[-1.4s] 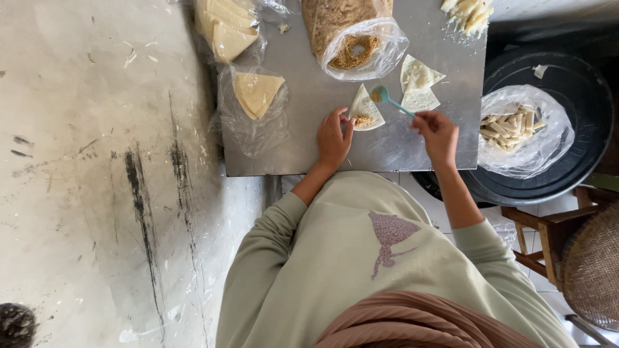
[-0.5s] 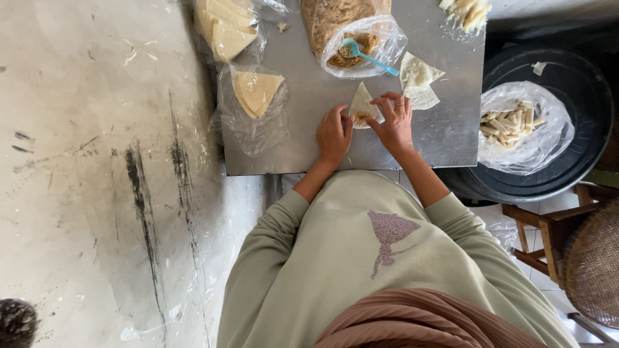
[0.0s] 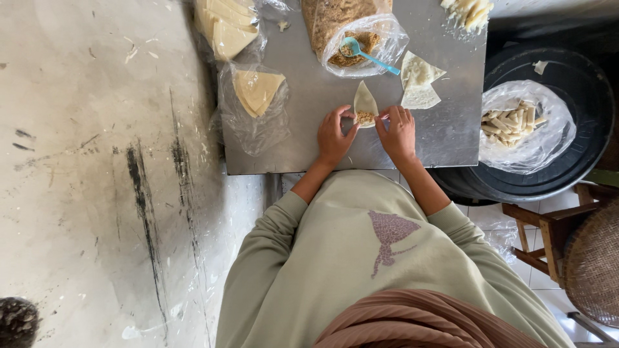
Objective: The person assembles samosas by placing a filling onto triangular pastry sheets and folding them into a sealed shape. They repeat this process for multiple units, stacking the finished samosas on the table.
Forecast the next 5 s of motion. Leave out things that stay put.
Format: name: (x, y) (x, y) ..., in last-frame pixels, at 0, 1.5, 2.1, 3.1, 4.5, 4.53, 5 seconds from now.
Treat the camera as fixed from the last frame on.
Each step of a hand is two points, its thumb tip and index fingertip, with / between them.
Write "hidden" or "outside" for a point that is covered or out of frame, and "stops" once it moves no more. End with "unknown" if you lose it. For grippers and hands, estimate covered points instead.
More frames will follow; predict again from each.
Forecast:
pastry sheet with filling: (365, 107) (364, 103) (363, 101) (364, 125) (519, 125) (511, 126) hidden
left hand: (357, 125)/(348, 107) (357, 116)/(353, 112) (356, 106)/(353, 105) (360, 133)/(354, 129) (385, 126)/(386, 113) (387, 125)/(389, 110) (400, 118)/(406, 97)
right hand: (376, 118)/(383, 117) (373, 115)/(373, 110) (369, 108)/(371, 103) (371, 133)/(371, 129) (517, 122)/(519, 117) (499, 118)/(501, 114) (427, 100)/(427, 98)

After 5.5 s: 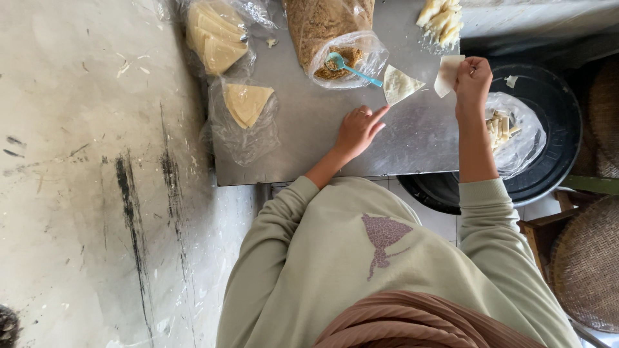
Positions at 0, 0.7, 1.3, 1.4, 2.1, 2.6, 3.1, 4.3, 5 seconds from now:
teal plastic spoon: (353, 71) (353, 71) (355, 68) (355, 68) (356, 72) (356, 77) (356, 66) (367, 124) (366, 129)
triangular pastry sheet: (448, 75) (346, 118) stops
left hand: (383, 124)/(387, 106) (339, 127)/(329, 123) (342, 128)/(335, 126) (342, 128)/(335, 126) (338, 134)/(332, 126) (338, 133)/(333, 124) (337, 134)/(333, 124) (341, 134)/(332, 121) (347, 131)/(333, 120)
right hand: (464, 60)/(462, 61) (368, 83)/(376, 72) (373, 77)/(376, 72) (374, 78)/(376, 73) (376, 85)/(375, 84) (374, 87)/(373, 86) (373, 79)/(374, 76) (386, 135)/(387, 128) (391, 138)/(390, 134)

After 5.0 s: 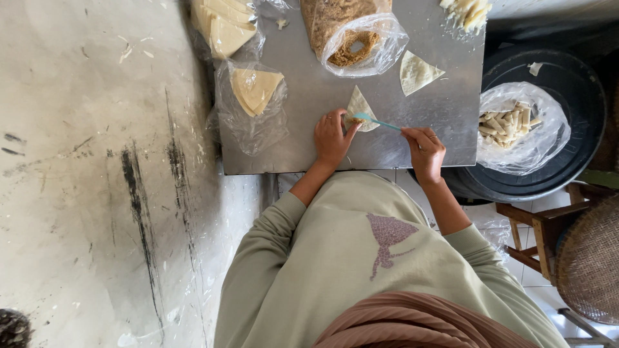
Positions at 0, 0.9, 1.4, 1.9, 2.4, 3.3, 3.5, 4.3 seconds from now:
teal plastic spoon: (379, 123) (374, 60) stops
left hand: (359, 124)/(345, 112) (351, 127)/(342, 110) (354, 134)/(351, 116) (353, 114)/(351, 112) (353, 117)/(351, 114) (355, 111)/(349, 109) (354, 105)/(347, 104) (356, 121)/(349, 120)
right hand: (405, 132)/(405, 129) (390, 82)/(393, 77) (372, 122)/(378, 118) (364, 121)/(366, 114) (372, 119)/(366, 113) (363, 112)/(364, 108) (362, 108)/(369, 103) (365, 122)/(366, 118)

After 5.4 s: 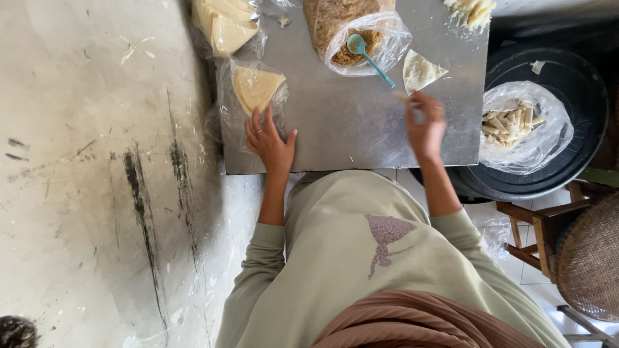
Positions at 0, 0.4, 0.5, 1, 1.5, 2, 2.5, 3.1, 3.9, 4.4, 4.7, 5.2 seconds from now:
triangular pastry sheet: (404, 100) (531, 116) hidden hidden hidden hidden hidden hidden hidden hidden hidden hidden
stack of triangular pastry sheets: (256, 88) (257, 88) (257, 90) (313, 101) (328, 112) (333, 111) (324, 113) (283, 94) (280, 103) (305, 118) (309, 121) (313, 125)
clear plastic bag: (252, 101) (252, 99) (253, 98) (319, 117) (333, 134) (325, 145) (318, 146) (324, 113) (345, 107) (358, 125) (361, 130) (359, 136)
left hand: (297, 129)/(268, 108) (251, 103)/(214, 99) (260, 102)/(225, 98) (303, 113)/(293, 98) (311, 113)/(312, 102) (306, 127)/(306, 134) (316, 98)/(299, 87) (278, 90)/(269, 81) (273, 114)/(254, 97) (297, 130)/(278, 109) (302, 131)/(287, 112) (283, 125)/(285, 99)
right hand: (411, 109)/(413, 96) (536, 120)/(538, 119) (521, 114)/(523, 109) (358, 133)/(357, 114) (381, 112)/(367, 104) (362, 127)/(363, 108) (372, 111)/(371, 102) (395, 129)/(380, 131) (376, 121)/(362, 100) (338, 118)/(340, 96) (341, 119)/(342, 85) (339, 120)/(339, 101)

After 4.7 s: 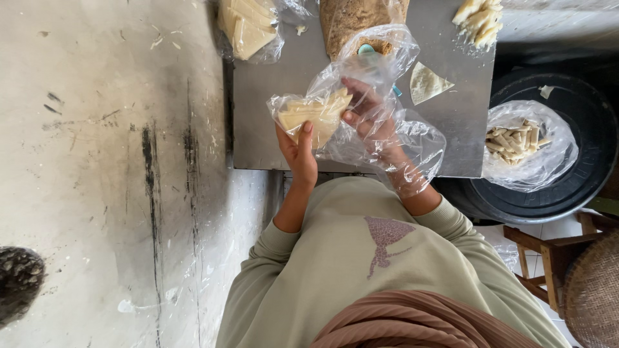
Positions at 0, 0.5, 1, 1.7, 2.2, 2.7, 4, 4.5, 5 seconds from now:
stack of triangular pastry sheets: (313, 116) (317, 120) (318, 125) (356, 135) (370, 128) stops
clear plastic bag: (360, 124) (359, 131) (358, 132) (281, 132) (311, 174) (310, 130) outside outside outside
large bag of pastry sheets: (250, 26) (250, 26) (250, 26) (250, 26) (250, 26) (250, 26) (290, 12) (280, 7) (284, 8)
left hand: (306, 125)/(293, 107) (288, 119)/(292, 95) (282, 111)/(298, 88) (178, 161)/(188, 133) (229, 136)/(257, 150) (303, 128)/(302, 118) (290, 37)/(276, 2) (288, 33)/outside (296, 30)/outside
right hand: (343, 115)/(346, 84) (343, 117)/(344, 100) (340, 118)/(339, 103) (375, 126)/(376, 118) (320, 170)/(309, 119) (323, 130)/(315, 107) outside outside (353, 67)/(343, 58)

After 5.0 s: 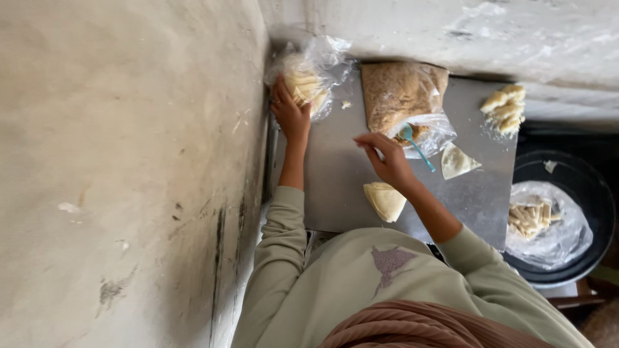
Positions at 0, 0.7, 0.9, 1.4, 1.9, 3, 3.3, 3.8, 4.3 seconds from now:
stack of triangular pastry sheets: (385, 201) (380, 202) (378, 203) (371, 202) (369, 202) (396, 200) (409, 198) (412, 195) (406, 200)
large bag of pastry sheets: (305, 87) (279, 104) stops
triangular pastry sheet: hidden hidden hidden (376, 213) (469, 174) (463, 193) stops
left hand: (313, 101)/(278, 75) (370, 202)/(360, 188) (372, 201)/(364, 191) (368, 203)/(359, 189) (372, 204)/(368, 193) (362, 184)/(396, 178) (371, 190)/(406, 178) (383, 200)/(404, 179) (404, 200)/(405, 176)
right hand: (367, 146)/(358, 138) (399, 214)/(398, 211) (372, 222)/(377, 214) (383, 209)/(382, 205) (467, 178)/(466, 171) (426, 206)/(429, 200) (406, 216)/(415, 207) (411, 215)/(417, 208) (434, 201)/(429, 199)

